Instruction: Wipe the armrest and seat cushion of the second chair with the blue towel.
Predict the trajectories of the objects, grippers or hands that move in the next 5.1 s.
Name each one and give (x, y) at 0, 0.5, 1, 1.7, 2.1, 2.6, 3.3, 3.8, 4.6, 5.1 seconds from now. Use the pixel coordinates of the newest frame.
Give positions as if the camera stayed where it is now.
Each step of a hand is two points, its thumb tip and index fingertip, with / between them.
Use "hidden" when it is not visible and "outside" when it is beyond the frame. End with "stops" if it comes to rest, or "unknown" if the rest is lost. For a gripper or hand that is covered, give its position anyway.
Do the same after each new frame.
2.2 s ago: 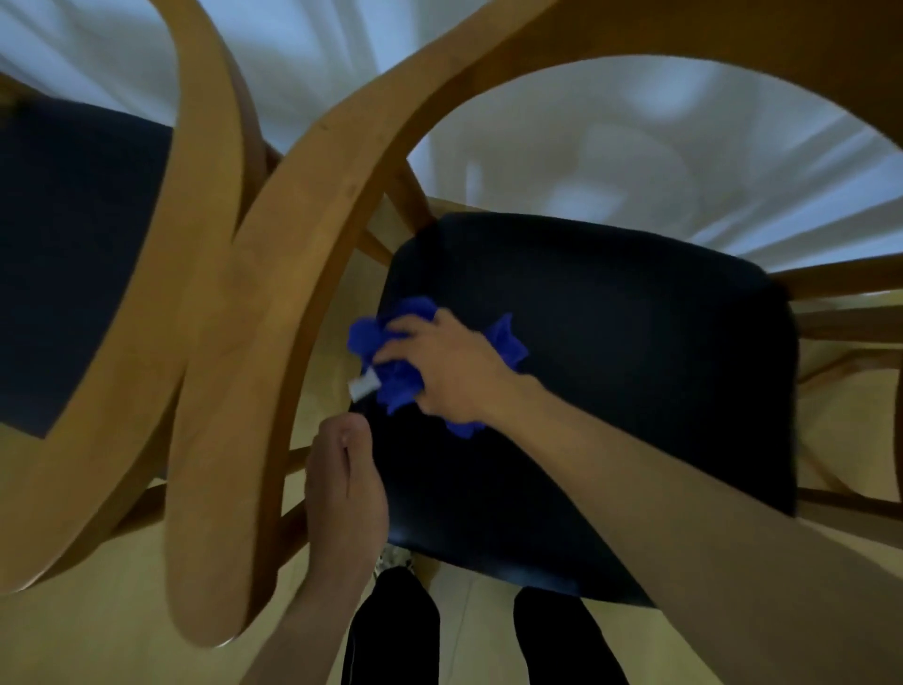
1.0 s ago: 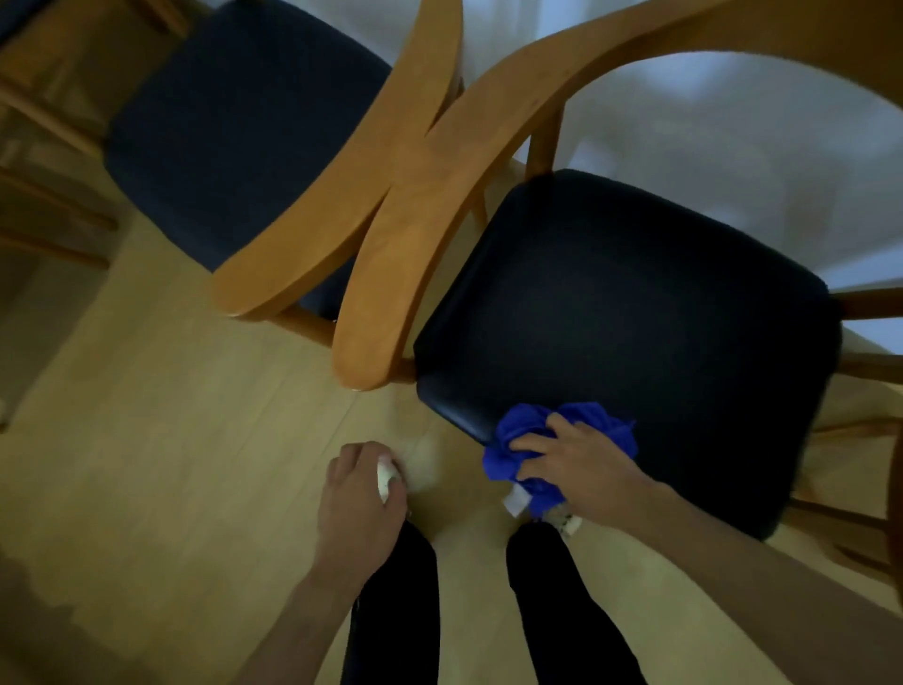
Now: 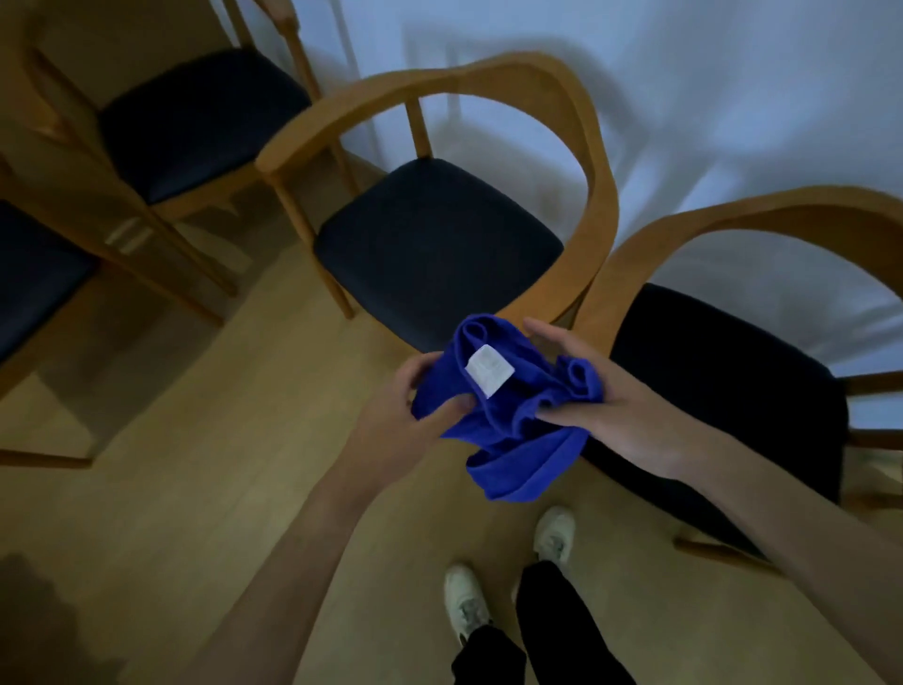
blue towel: (508, 403) (439, 330) (346, 251) (261, 177) (272, 117) (318, 150) (294, 141) (325, 120) (294, 131) (297, 138)
left hand: (475, 392)/(460, 352) (438, 275)/(444, 279) (340, 232)/(344, 231) (203, 221)/(196, 223) (185, 93)/(190, 89) (293, 114)/(290, 102) (258, 168)/(266, 168) (282, 138)/(290, 143) (263, 111)/(272, 128) (274, 113)/(281, 123)
right hand: (531, 412)/(517, 327) (457, 349)/(438, 253) (353, 228)/(351, 221) (291, 111)/(285, 115) (330, 78)/(328, 84) (381, 155)/(385, 141) (263, 145)/(282, 146) (300, 124)/(314, 118) (258, 135)/(278, 140) (281, 142)/(286, 135)

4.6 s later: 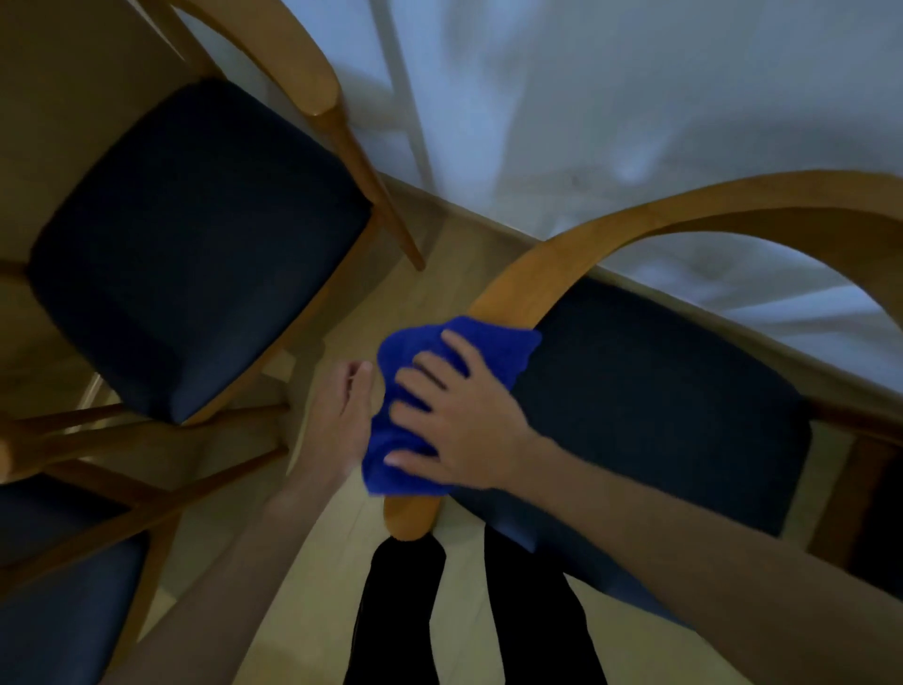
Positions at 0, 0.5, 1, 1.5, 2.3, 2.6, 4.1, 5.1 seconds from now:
blue towel: (437, 398) (442, 403) (661, 217) (420, 434) (618, 240) (554, 256) (782, 244) outside
left hand: (365, 359)/(380, 373) (384, 355)/(394, 358) (409, 337)/(410, 323) (330, 383)/(350, 389) (547, 301)/(507, 248) (504, 352)/(457, 296) (729, 249)/(800, 157) outside
right hand: (393, 449)/(410, 413) (430, 438)/(413, 388) (611, 204)/(647, 195) (397, 508)/(379, 454) (637, 258)/(624, 190) (558, 287)/(523, 232) (769, 267)/(816, 210) outside

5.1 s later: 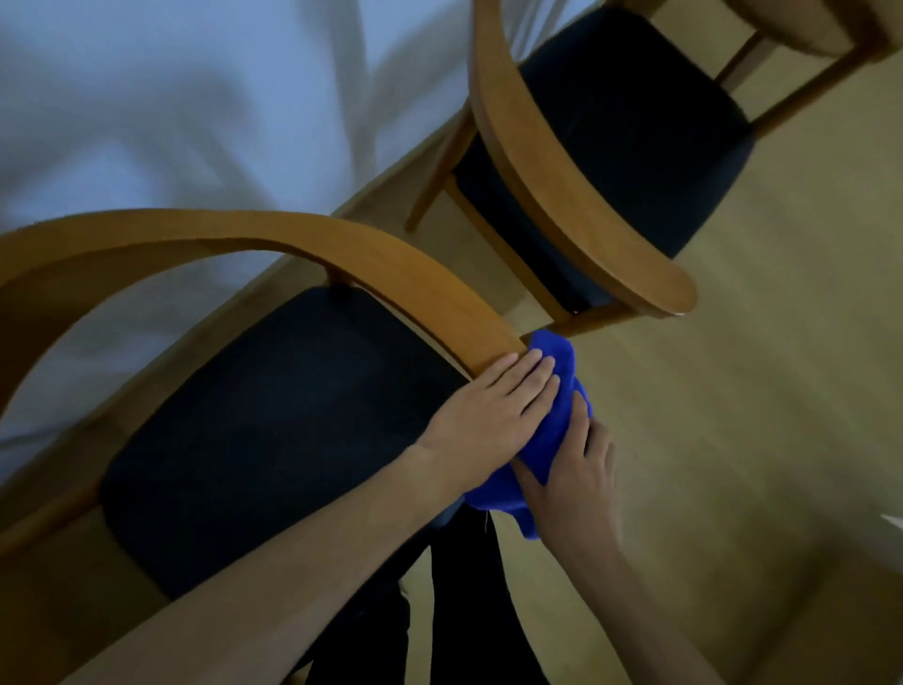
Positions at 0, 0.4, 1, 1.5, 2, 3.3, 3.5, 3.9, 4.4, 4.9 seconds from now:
blue towel: (536, 431) (492, 357) (279, 253) (510, 390) (427, 314) outside outside outside outside outside
left hand: (516, 414)/(553, 368) (388, 325)/(396, 245) (216, 331)/(173, 243) (436, 376)/(435, 296) (313, 307)/(275, 245) outside outside outside outside outside
right hand: (509, 455)/(578, 395) (450, 361)/(506, 311) (265, 249)/(252, 193) (495, 432)/(555, 366) (376, 310)/(391, 228) outside outside (59, 654)/outside (13, 515)/outside outside

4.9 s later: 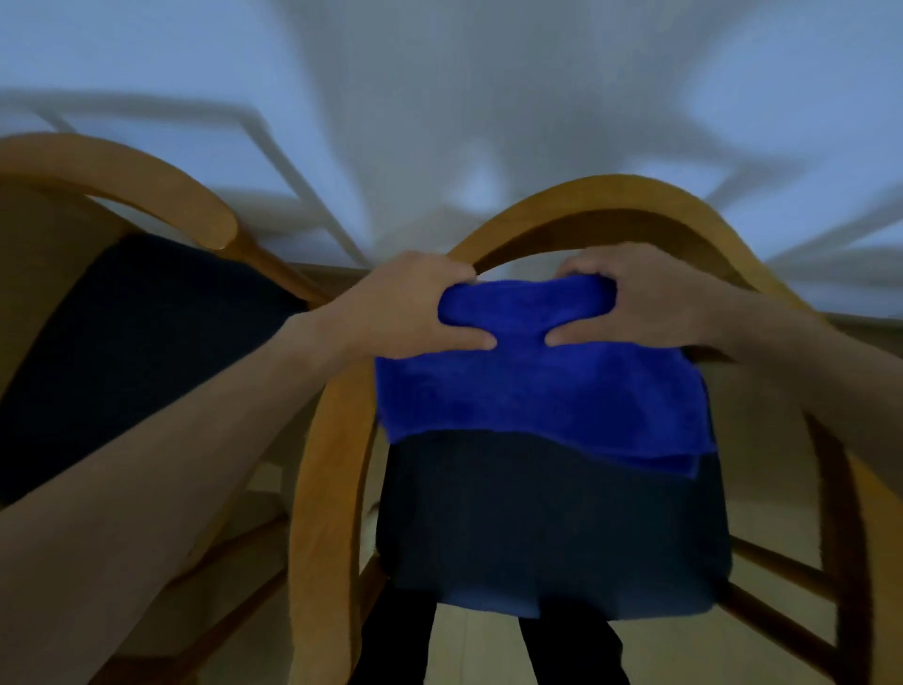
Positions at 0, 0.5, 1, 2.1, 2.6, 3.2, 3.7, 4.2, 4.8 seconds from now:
blue towel: (536, 374) (598, 360) (541, 501) (557, 526) (610, 342) (552, 457) (570, 432) (573, 392) (573, 436)
left hand: (496, 343)/(469, 319) (529, 376)/(536, 373) (438, 546)/(456, 542) (551, 499)/(548, 487) (564, 317)/(543, 284) (500, 521)/(517, 468) (533, 430)/(544, 373) (543, 403)/(548, 379) (547, 450)/(561, 424)
right hand: (544, 333)/(551, 301) (657, 415)/(657, 395) (623, 571)/(609, 552) (545, 581)/(546, 579) (689, 379)/(709, 358) (593, 553)/(598, 510) (604, 451)/(614, 397) (602, 415)/(598, 378) (611, 447)/(588, 425)

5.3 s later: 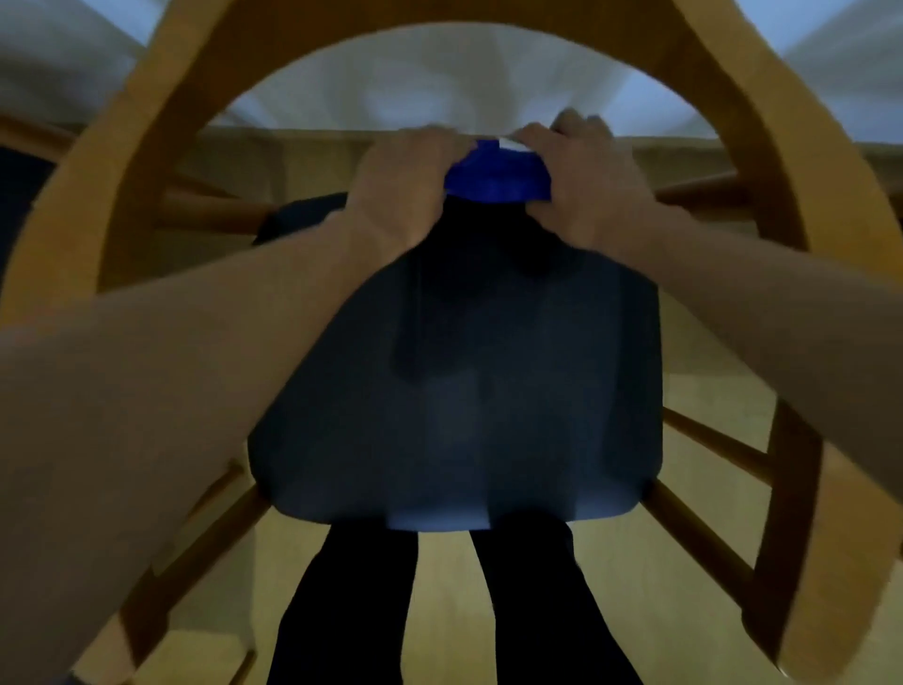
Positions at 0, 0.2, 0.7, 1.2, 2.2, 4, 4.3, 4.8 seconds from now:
blue towel: (494, 172) (465, 247) (429, 232) (435, 392) (339, 310) (258, 262) (282, 423) (447, 190)
left hand: (444, 175)/(461, 172) (419, 269)/(442, 236) (371, 254)/(392, 215) (390, 419)/(405, 403) (297, 326)/(314, 309) (233, 314)/(222, 269) (261, 470)/(258, 421) (394, 216)/(412, 180)
right hand: (534, 203)/(521, 133) (515, 279)/(501, 228) (482, 245)/(453, 194) (477, 401)/(440, 362) (372, 303)/(346, 300) (307, 265)/(263, 230) (320, 434)/(282, 399) (504, 211)/(468, 169)

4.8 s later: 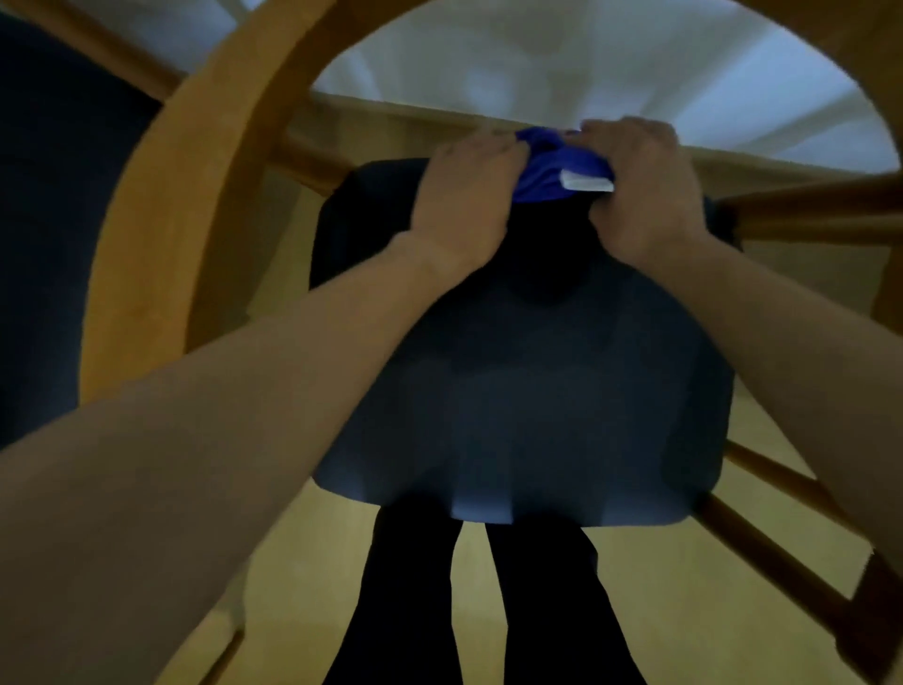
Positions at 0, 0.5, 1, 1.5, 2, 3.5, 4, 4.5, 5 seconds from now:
blue towel: (553, 167) (619, 349) (675, 248) (754, 211) (651, 371) (404, 177) (687, 264) (639, 427) (632, 462)
left hand: (495, 188)/(516, 153) (549, 380)/(585, 332) (605, 266)/(662, 218) (700, 209)/(761, 173) (614, 371)/(651, 341) (377, 137)/(376, 148) (682, 262)/(694, 240) (613, 421)/(635, 396) (608, 458)/(637, 455)
right hand: (612, 194)/(577, 148) (645, 374)/(642, 332) (694, 301)/(712, 241) (783, 246)/(769, 224) (672, 400)/(682, 359) (418, 209)/(421, 178) (708, 337)/(731, 271) (655, 466)/(664, 413) (587, 521)/(650, 480)

